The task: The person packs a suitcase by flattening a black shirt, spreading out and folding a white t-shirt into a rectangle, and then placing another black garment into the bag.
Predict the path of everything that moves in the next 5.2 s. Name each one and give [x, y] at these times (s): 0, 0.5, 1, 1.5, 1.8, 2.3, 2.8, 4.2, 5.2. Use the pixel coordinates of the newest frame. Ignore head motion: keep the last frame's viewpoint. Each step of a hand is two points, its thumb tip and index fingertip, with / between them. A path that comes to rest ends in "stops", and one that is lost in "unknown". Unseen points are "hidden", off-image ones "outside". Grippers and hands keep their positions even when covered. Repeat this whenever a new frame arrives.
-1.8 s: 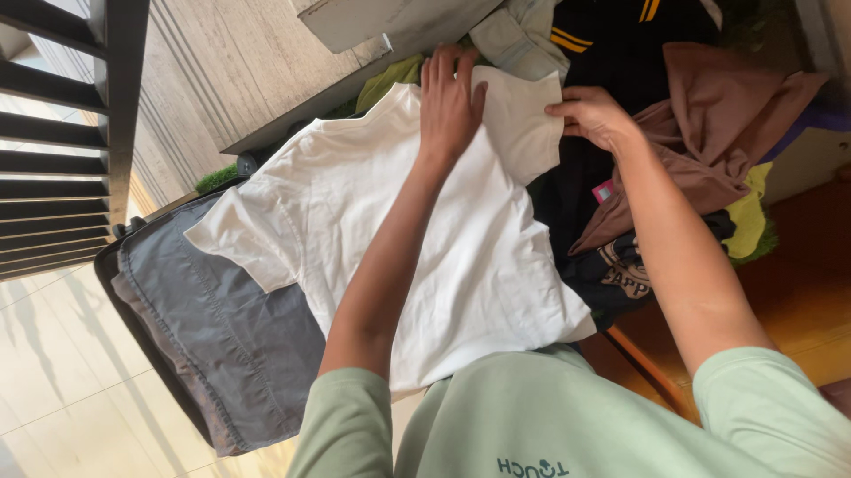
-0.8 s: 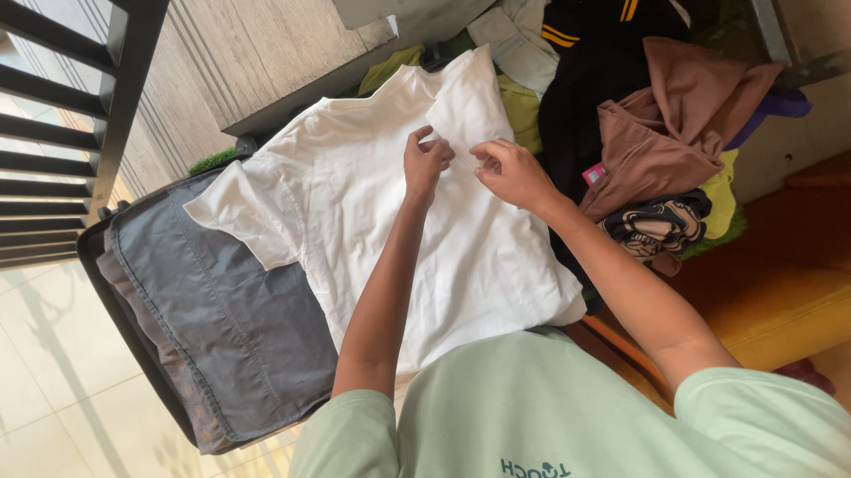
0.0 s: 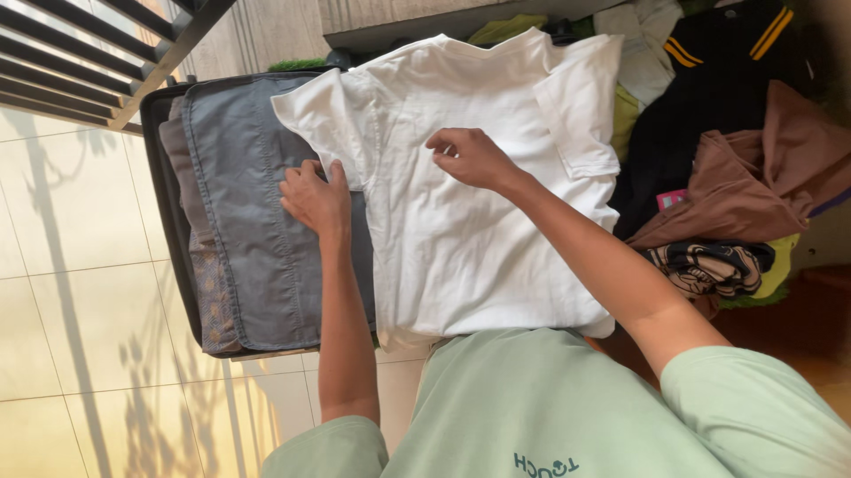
white t-shirt: [479, 197] [472, 191] [476, 186] [493, 188] [493, 188] [503, 179] [498, 180] [477, 190] [471, 228]
left hand: [339, 166]/[319, 171] [305, 166]/[298, 173] [390, 167]/[386, 153] [459, 146]/[456, 133] [581, 110]/[576, 108] [600, 88]/[584, 99] [579, 83]/[566, 83] [550, 72]/[548, 78] [553, 402]/[516, 386]
right hand: [437, 156]/[431, 146] [356, 138]/[365, 133] [371, 114]/[377, 104] [587, 115]/[595, 99] [645, 139]/[625, 147] [629, 138]/[625, 127] [552, 152]/[551, 132] [541, 344]/[550, 349] [571, 369]/[568, 357]

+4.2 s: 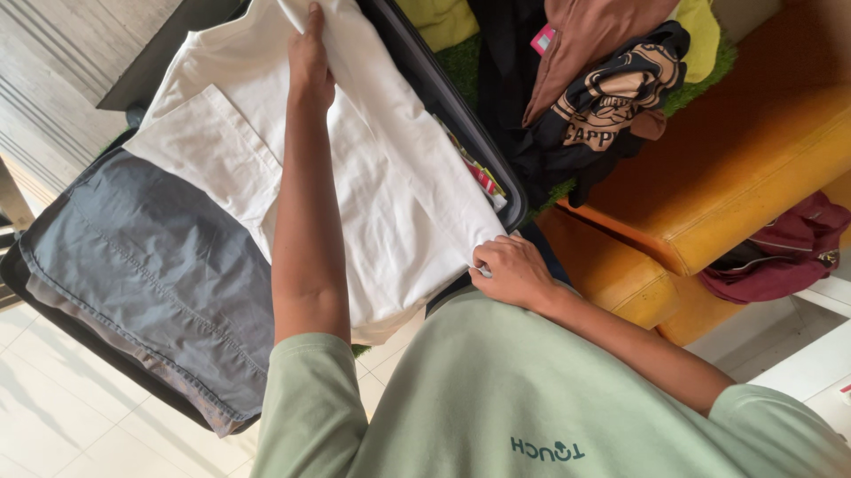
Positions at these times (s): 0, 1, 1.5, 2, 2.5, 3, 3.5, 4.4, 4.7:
white t-shirt: [339, 166] [356, 205] [351, 219] [332, 195] [324, 184] [304, 196] [300, 209] [377, 184] [385, 176]
left hand: [313, 5]/[326, 9] [530, 305]/[494, 311] [499, 299]/[496, 297] [404, 359]/[375, 377] [365, 349]/[343, 357] [359, 362]/[336, 353] [391, 352]/[380, 333] [405, 340]/[403, 335] [415, 333]/[407, 332]
right hand: [474, 269]/[484, 268] [520, 270]/[516, 259] [517, 262]/[509, 255] [498, 255]/[494, 247] [307, 253]/[315, 232] [169, 212]/[150, 175] [177, 142]/[167, 132] [382, 257]/[383, 248] [421, 301]/[417, 294]

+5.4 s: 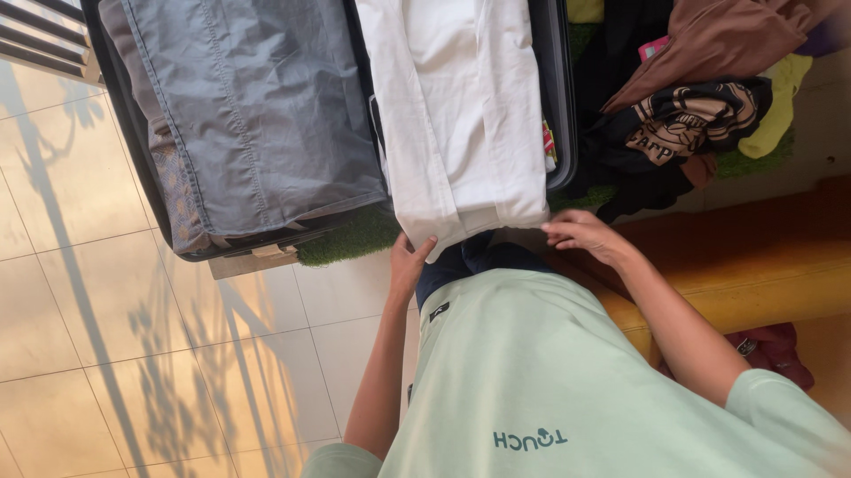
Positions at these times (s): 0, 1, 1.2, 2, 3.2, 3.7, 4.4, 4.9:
white t-shirt: [459, 80] [461, 67] [445, 24] outside outside [437, 3] [443, 14] [445, 25]
left hand: [432, 236]/[423, 228] [410, 197]/[422, 198] [384, 114]/[402, 122] [394, 40]/outside outside [391, 110]/[385, 126] [385, 72]/[375, 40] [381, 61]/[376, 55]
right hand: [543, 226]/[543, 226] [535, 164]/[512, 166] [524, 78]/[499, 92] [490, 8]/outside outside [525, 96]/[524, 94] [528, 40]/[538, 6] [506, 37]/[510, 22]

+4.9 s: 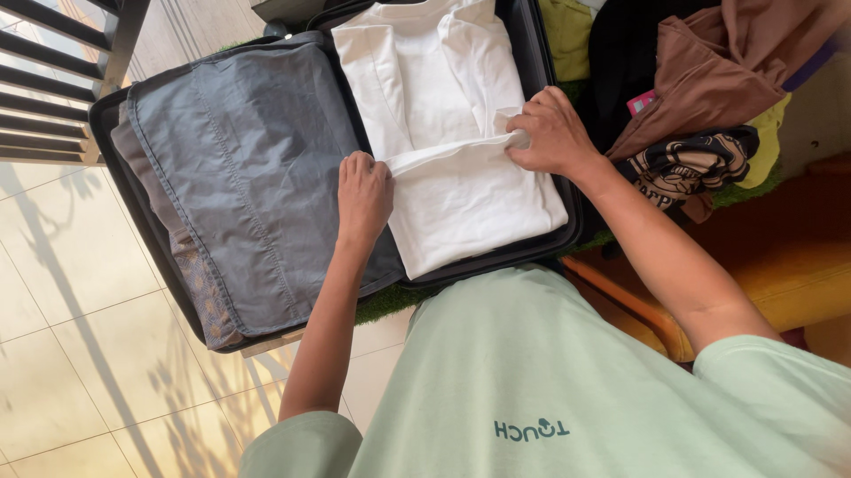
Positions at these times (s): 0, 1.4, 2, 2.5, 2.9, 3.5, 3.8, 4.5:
white t-shirt: [449, 141] [451, 137] [450, 125] [452, 124] [450, 127] [451, 125] [449, 122] [453, 117]
left hand: [389, 180]/[383, 175] [392, 170]/[376, 167] [377, 149]/[368, 149] [408, 176]/[388, 154] [414, 172]/[388, 145] [414, 170]/[390, 141] [449, 136]/[436, 106] [455, 114]/[450, 116]
right hand: [512, 147]/[515, 131] [513, 123]/[514, 117] [511, 99]/[513, 92] [518, 87]/[525, 86] [433, 200]/[424, 159] [507, 150]/[519, 107] [511, 116]/[515, 83] [490, 102]/[489, 98]

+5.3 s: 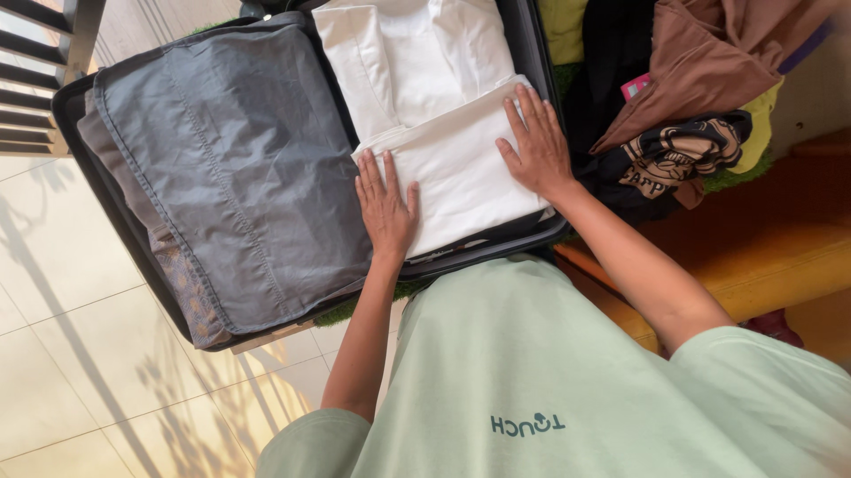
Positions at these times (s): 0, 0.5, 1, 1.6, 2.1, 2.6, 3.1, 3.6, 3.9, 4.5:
white t-shirt: [436, 122] [440, 116] [443, 110] [435, 99] [436, 96] [434, 86] [446, 68] [438, 85] [437, 97] [438, 95]
left hand: [414, 184]/[384, 152] [380, 162]/[359, 128] [373, 142]/[371, 136] [380, 120]/[352, 88] [404, 142]/[379, 108] [512, 52]/[506, 34] [536, 23]/[524, 18] [411, 137]/[386, 101] [403, 154]/[372, 125] [424, 238]/[403, 196]
right hand: [495, 144]/[503, 99] [522, 112]/[536, 71] [531, 81]/[528, 80] [489, 92]/[492, 50] [492, 91]/[506, 43] [542, 145]/[554, 127] [557, 137]/[561, 138] [450, 168]/[438, 129] [450, 133]/[447, 90] [525, 206]/[517, 160]

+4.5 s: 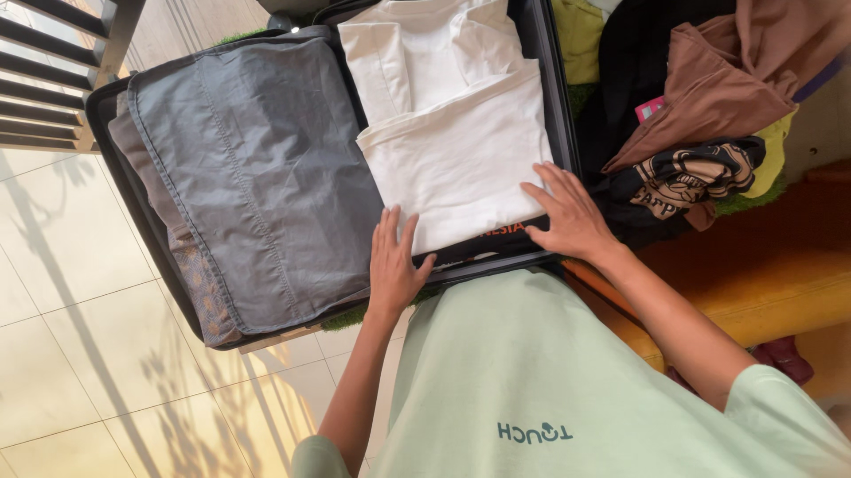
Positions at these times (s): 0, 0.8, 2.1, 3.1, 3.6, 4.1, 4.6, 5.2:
white t-shirt: [449, 119] [460, 152] [447, 90] [447, 100] [449, 108] [449, 108] [450, 100] [447, 101]
left hand: [430, 255]/[412, 215] [413, 278]/[411, 268] [359, 46]/[346, 41] [378, 152]/[375, 168] [378, 155]/[374, 161] [353, 80]/[349, 96] [344, 67]/[343, 80] [403, 100]/[375, 66]
right hand: [531, 228]/[524, 184] [576, 227]/[564, 216] [509, 12]/outside [531, 115]/[528, 118] [542, 117]/[543, 121] [536, 44]/[538, 59] [529, 35]/[538, 44] [432, 100]/[430, 63]

